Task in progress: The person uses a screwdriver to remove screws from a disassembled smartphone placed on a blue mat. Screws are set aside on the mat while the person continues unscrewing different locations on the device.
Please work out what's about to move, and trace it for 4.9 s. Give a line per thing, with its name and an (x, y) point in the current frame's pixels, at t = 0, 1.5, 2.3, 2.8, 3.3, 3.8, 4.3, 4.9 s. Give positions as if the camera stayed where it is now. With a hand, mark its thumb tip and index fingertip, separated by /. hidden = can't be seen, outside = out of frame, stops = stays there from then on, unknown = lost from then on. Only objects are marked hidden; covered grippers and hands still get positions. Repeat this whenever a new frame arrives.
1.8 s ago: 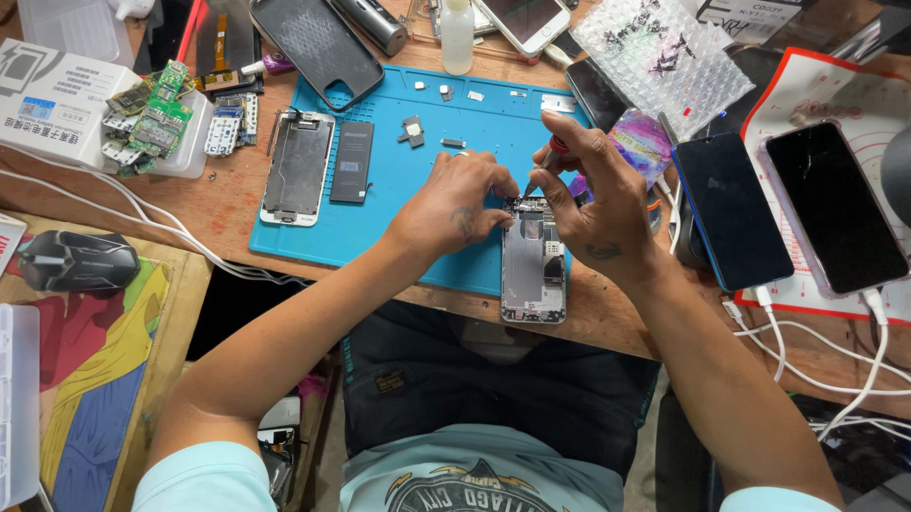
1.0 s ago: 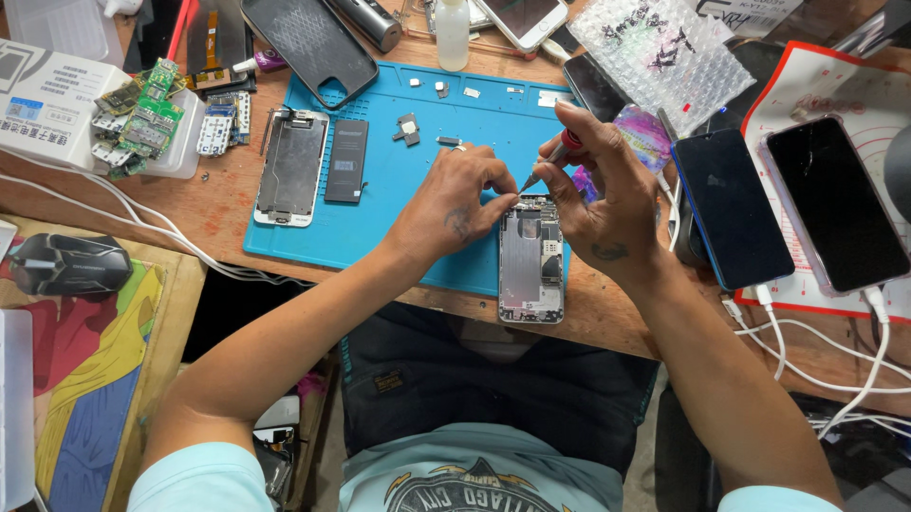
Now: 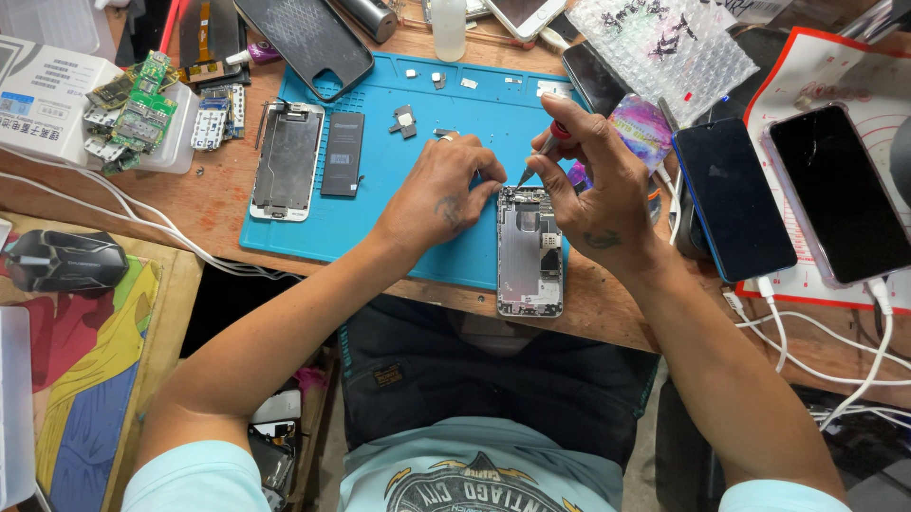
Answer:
precision screwdriver with red cap: (544, 151) (572, 135) (570, 138) (554, 147) (580, 149) (549, 192) (537, 211) (542, 201)
left hand: (501, 190)/(503, 183) (500, 145)/(506, 148) (478, 136)/(484, 138) (499, 289)/(500, 263) (499, 323)/(503, 292) stops
right hand: (529, 161)/(547, 100) (551, 144)/(590, 87) (554, 145)/(591, 89) (540, 157)/(572, 98) (567, 138)/(588, 81) (528, 198)/(531, 182) (527, 219)/(515, 192) (526, 215)/(535, 197)

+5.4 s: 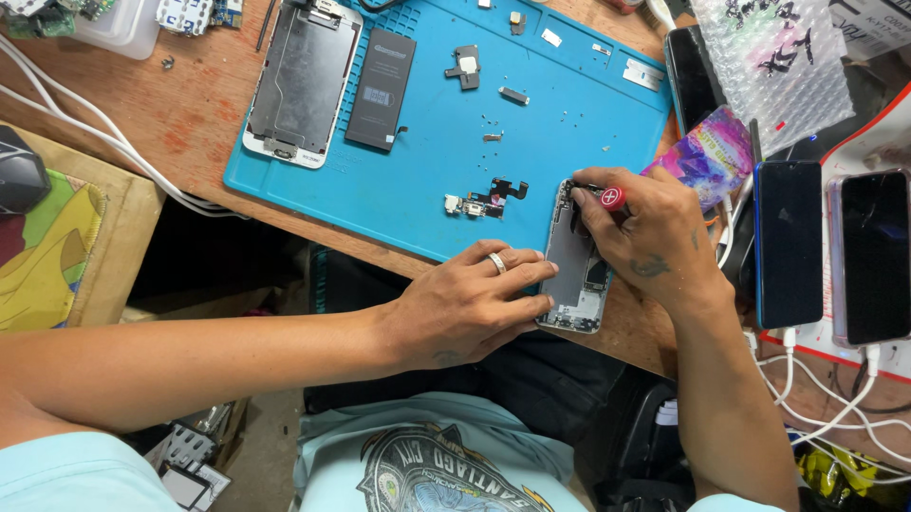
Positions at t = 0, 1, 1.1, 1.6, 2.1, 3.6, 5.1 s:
precision screwdriver with red cap: (599, 198) (598, 202) (595, 203) (633, 180) (628, 163) (723, 181) (630, 166)
right hand: (578, 197)/(581, 174) (582, 213)/(580, 184) (575, 214)/(577, 182) (604, 168)/(613, 165) (601, 153)/(617, 149) (733, 156)/(691, 152) (594, 171)/(641, 125)

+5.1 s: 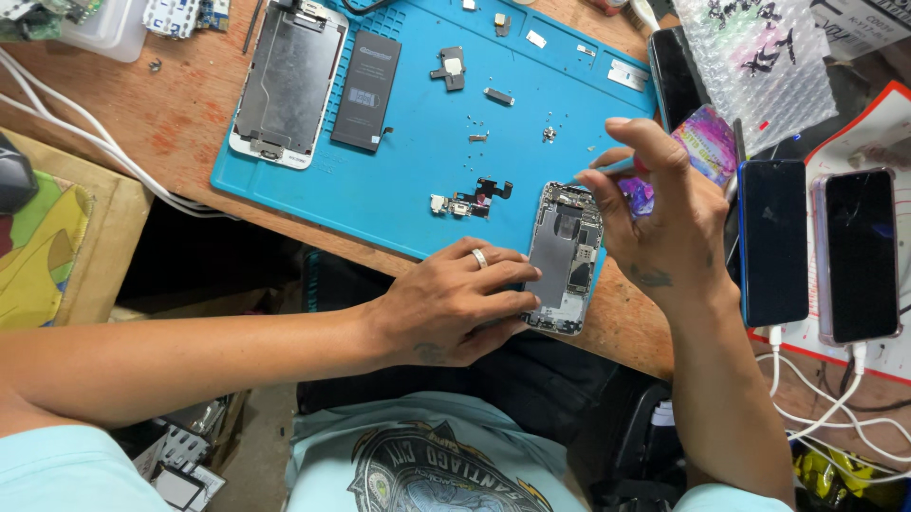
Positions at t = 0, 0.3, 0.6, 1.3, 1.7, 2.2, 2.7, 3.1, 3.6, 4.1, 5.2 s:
precision screwdriver with red cap: (612, 169) (627, 165) (628, 163) (725, 187) (790, 203) (707, 142) (650, 152) (646, 155) (633, 159) (629, 158) (677, 111)
left hand: (523, 326)/(533, 303) (573, 181)/(576, 164) outside outside outside (551, 241)/(576, 226) (525, 305)/(538, 285) (523, 304)/(538, 284) (523, 303)/(539, 282) (522, 304)/(538, 283) (558, 129)/(559, 121)
right hand: (578, 174)/(622, 128) (585, 161)/(629, 117) (602, 160)/(646, 117) (525, 264)/(486, 223) (753, 164)/(753, 95) (645, 139)/(734, 82) (602, 170)/(717, 91) (593, 168)/(672, 105) (604, 174)/(649, 114) (598, 171)/(656, 115) (669, 114)/(742, 76)

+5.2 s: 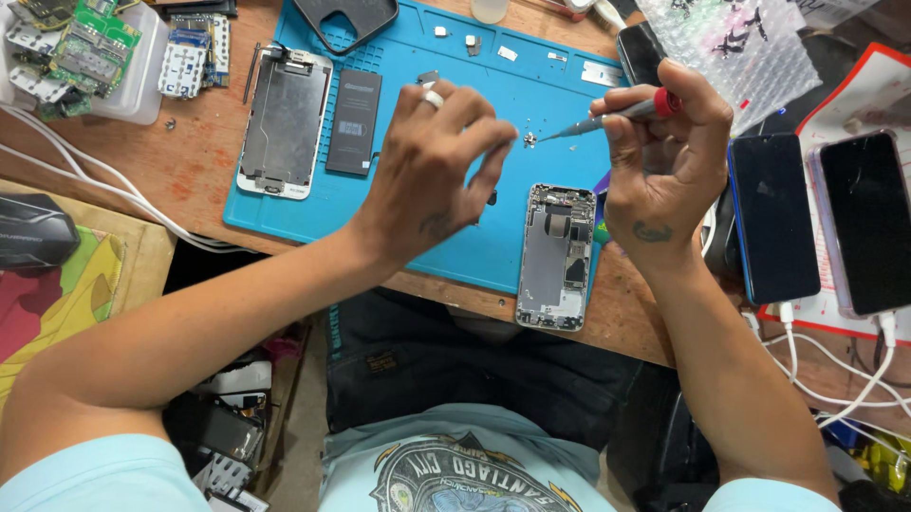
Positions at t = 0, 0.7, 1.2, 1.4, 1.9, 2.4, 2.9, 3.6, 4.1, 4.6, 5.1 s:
precision screwdriver with red cap: (615, 117) (623, 114) (627, 115) (628, 123) (588, 153) (585, 151) (576, 158) (577, 158) (585, 147) stops
left hand: (511, 148)/(510, 141) (542, 147)/(535, 140) (520, 150)/(526, 147) (517, 129)/(519, 128) (516, 284)/(536, 257) (509, 288)/(535, 254) (506, 294)/(535, 255) (508, 299)/(535, 254) (508, 299)/(535, 254) (527, 327)/(535, 280) (521, 326)/(527, 285)
right hand: (609, 120)/(665, 77) (608, 115)/(665, 73) (613, 116)/(673, 76) (609, 121)/(663, 80) (572, 145)/(604, 107) (567, 147)/(598, 106) (560, 156)/(583, 114) (551, 174)/(572, 121) (576, 145)/(593, 95) (566, 150)/(590, 117) (580, 150)/(598, 108)

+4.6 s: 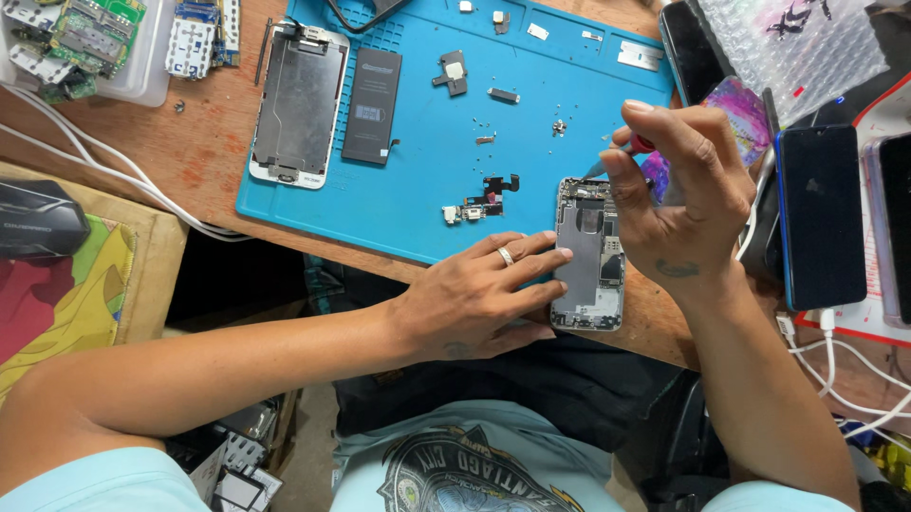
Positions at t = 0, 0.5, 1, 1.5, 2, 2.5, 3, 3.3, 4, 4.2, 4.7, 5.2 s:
precision screwdriver with red cap: (621, 155) (624, 153) (618, 155) (622, 156) (648, 142) (662, 132) (673, 130) (697, 122) (720, 110) (716, 114) (705, 124) (636, 148)
left hand: (549, 335)/(559, 286) (543, 333)/(551, 290) (547, 335)/(552, 288) (546, 339)/(553, 285) (545, 272)/(551, 249) (576, 166)/(576, 147) (577, 155)/(573, 147) (572, 150)/(572, 145) (569, 151)/(567, 149) (559, 151)/(557, 146) (559, 125)/(561, 133) (548, 298)/(563, 267)
right hand: (600, 151)/(630, 116) (616, 152)/(641, 107) (612, 159)/(637, 106) (606, 148)/(643, 109) (630, 133)/(684, 93) (651, 123)/(704, 84) (654, 125)/(709, 81) (684, 115)/(749, 64) (711, 104)/(780, 65) (710, 105)/(780, 66) (689, 114)/(752, 71) (627, 135)/(661, 100)

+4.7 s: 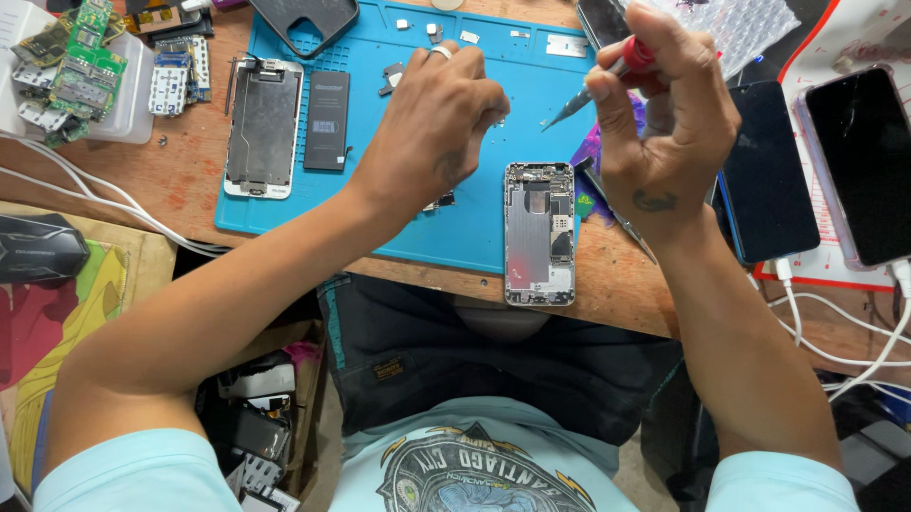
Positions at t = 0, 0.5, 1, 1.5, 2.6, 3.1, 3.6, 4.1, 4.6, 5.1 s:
precision screwdriver with red cap: (601, 85) (547, 119) (541, 123) (541, 126) (532, 134) (537, 123) (539, 121) stops
left hand: (491, 113)/(496, 120) (507, 277)/(516, 245) (506, 272)/(513, 243) (507, 273)/(511, 247) (507, 272)/(513, 243) (506, 273)/(512, 244) (506, 271)/(512, 244) (496, 242)/(503, 220) (502, 198)/(504, 178) (490, 172)/(497, 166)
right hand: (586, 80)/(626, 29) (539, 109)/(554, 70) (530, 111)/(546, 78) (527, 114)/(547, 80) (515, 139)/(519, 89) (528, 120)/(532, 64) (536, 118)/(543, 61) (535, 118)/(542, 66) (533, 120)/(538, 72) (540, 128)/(540, 74)

